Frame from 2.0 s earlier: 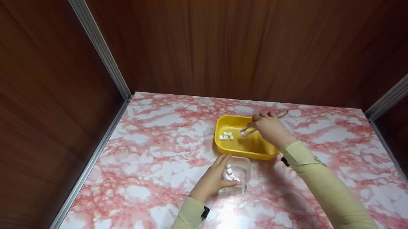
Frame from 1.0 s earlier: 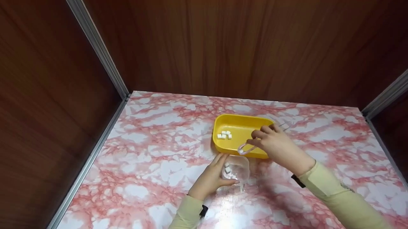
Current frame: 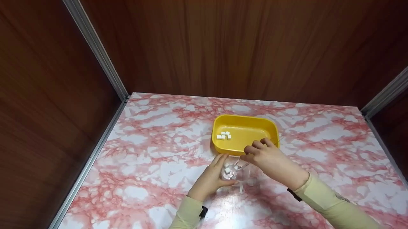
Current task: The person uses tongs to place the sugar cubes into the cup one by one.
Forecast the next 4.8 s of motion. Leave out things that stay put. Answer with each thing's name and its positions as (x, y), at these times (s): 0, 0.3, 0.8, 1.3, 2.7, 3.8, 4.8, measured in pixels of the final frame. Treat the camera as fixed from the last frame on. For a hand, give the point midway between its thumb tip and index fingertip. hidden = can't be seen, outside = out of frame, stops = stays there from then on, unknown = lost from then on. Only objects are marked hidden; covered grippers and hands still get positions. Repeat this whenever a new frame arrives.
metal tongs: (253, 157) (251, 158) (249, 160) (249, 161) (252, 152) (253, 137) (254, 132)
right hand: (251, 158) (249, 159) (246, 162) (247, 163) (251, 153) (250, 140) (249, 133)

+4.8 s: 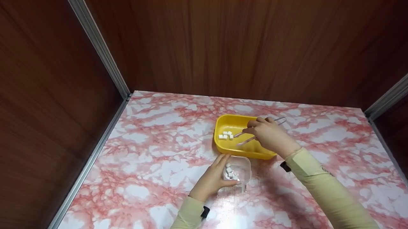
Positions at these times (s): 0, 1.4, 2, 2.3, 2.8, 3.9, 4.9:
metal tongs: (256, 132) (251, 129) stops
right hand: (251, 133) (246, 130) stops

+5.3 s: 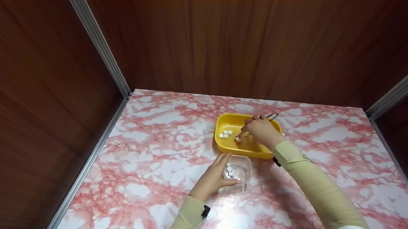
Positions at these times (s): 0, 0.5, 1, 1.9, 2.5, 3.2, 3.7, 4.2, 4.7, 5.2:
metal tongs: (254, 128) (257, 129) (261, 129) (267, 133) (265, 144) (260, 152) (257, 156) stops
white sugar cube: (237, 139) (240, 138) (243, 138) (248, 142) (245, 153) (243, 162) (240, 167) (238, 167) (239, 169) (236, 173)
right hand: (248, 131) (251, 130) (257, 129) (264, 134) (262, 148) (258, 157) (255, 158) stops

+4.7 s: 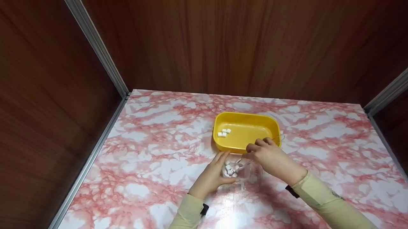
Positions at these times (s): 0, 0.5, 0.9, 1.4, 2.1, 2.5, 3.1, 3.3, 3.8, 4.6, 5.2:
metal tongs: (254, 155) (253, 154) (253, 153) (253, 150) (255, 142) (257, 137) (255, 131) (254, 130) (252, 127) (250, 123) (248, 122)
right hand: (252, 156) (252, 155) (253, 154) (253, 151) (253, 144) (253, 139) (249, 133) (249, 132) (246, 128) (246, 124) (244, 123)

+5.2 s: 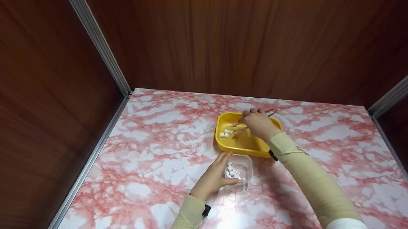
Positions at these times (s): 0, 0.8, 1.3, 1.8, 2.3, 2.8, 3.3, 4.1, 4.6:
metal tongs: (251, 123) (247, 122) (247, 122) (246, 122) (247, 123) (250, 122) (254, 121) (259, 124) (262, 127)
white sugar cube: (231, 132) (231, 132) (230, 131) (230, 131) (231, 133) (233, 132) (236, 130) (241, 134) (244, 135)
right hand: (247, 124) (244, 123) (243, 125) (243, 124) (242, 126) (244, 125) (249, 122) (254, 126) (258, 127)

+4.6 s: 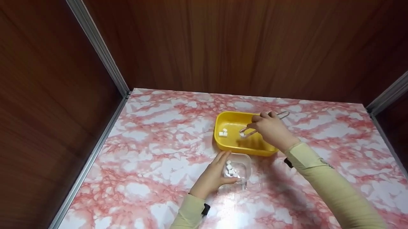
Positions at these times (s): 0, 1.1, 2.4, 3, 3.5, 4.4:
metal tongs: (261, 125) (262, 137) (253, 153) (253, 153) (253, 152) (253, 145)
white sugar cube: (242, 134) (243, 147) (237, 166) (243, 174) stops
right hand: (256, 126) (260, 140) (250, 155) (251, 155) (251, 154) (252, 146)

